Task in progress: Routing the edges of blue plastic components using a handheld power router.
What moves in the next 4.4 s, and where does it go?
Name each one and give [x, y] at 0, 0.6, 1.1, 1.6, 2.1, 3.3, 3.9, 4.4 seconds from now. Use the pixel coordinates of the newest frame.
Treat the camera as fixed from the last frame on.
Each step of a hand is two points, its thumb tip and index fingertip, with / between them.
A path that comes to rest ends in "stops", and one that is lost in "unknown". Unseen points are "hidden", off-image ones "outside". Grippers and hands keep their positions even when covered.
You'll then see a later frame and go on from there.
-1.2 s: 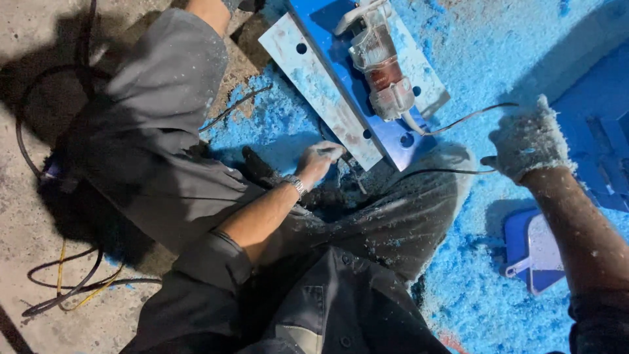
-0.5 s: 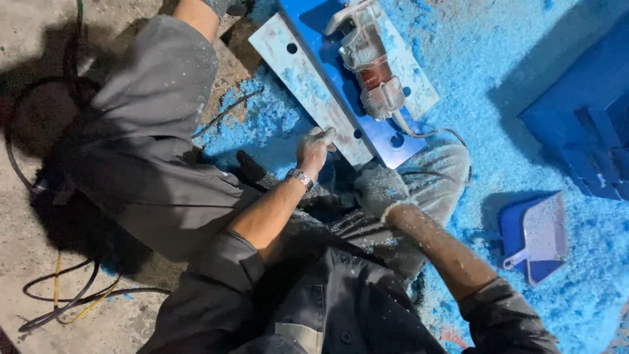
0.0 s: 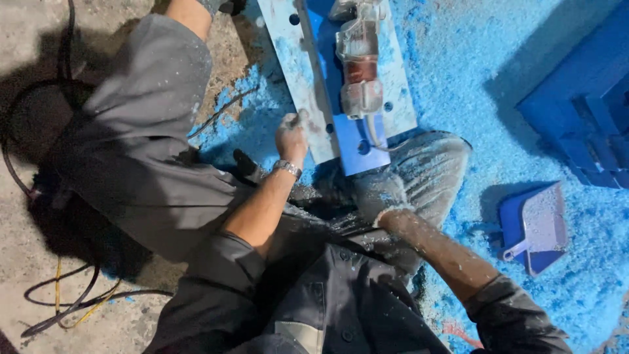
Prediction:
long blue plastic plate: [340, 64] [329, 65] [354, 68] stops
handheld power router: [361, 65] [344, 69] [361, 86] stops
black power cord: [464, 122] [470, 109] [465, 103] [436, 107] [467, 132] [449, 128] [456, 129] [436, 117]
left hand: [304, 110]/[304, 120] [270, 92]/[273, 100] [264, 121]/[266, 120] [258, 73]/[261, 78] [271, 93]/[270, 89] [269, 92]/[264, 83] [270, 98]/[268, 88] [265, 87]/[263, 82]
right hand: [359, 193]/[365, 194] [492, 120]/[512, 132] [510, 102]/[501, 115] [461, 101]/[455, 109] [516, 157]/[518, 156] [395, 91]/[398, 88] [398, 112]/[394, 106] [480, 138]/[475, 128]

